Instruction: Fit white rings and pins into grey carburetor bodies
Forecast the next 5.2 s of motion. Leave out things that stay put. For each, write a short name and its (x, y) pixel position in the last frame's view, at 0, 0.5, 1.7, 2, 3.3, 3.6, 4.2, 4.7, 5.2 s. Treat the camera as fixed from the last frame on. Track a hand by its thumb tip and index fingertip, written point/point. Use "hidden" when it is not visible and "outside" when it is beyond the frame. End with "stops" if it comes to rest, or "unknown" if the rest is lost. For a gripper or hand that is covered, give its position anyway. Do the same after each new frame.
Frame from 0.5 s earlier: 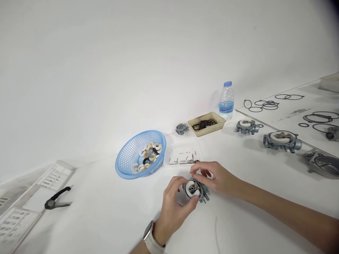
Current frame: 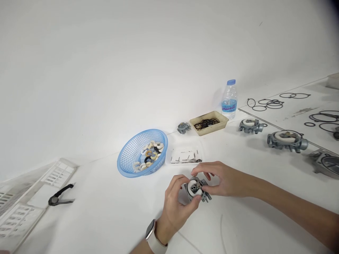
left hand: (197, 193)/(192, 183) (197, 194)/(193, 184) (207, 205)/(199, 181) (203, 203)/(198, 179) stops
right hand: (205, 187)/(193, 179) (207, 191)/(192, 182) (210, 195)/(192, 187) (210, 195)/(194, 188) (210, 192)/(194, 187) (211, 192)/(193, 186) (211, 193)/(195, 187) stops

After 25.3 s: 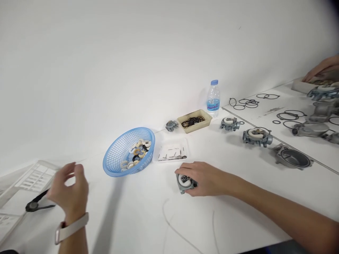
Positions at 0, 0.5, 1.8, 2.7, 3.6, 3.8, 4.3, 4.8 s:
grey carburetor body with white ring: (186, 182) hidden (237, 146) stops
bare grey carburetor body: (71, 195) (70, 195) (178, 182) (168, 189) stops
white plastic ring float: hidden hidden hidden (137, 149) (121, 157) (139, 158) (126, 145) (166, 167)
left hand: (78, 168)/(73, 167) (78, 190)/(65, 188) (181, 190)/(181, 176) (189, 203)/(176, 170) (185, 199)/(176, 176) stops

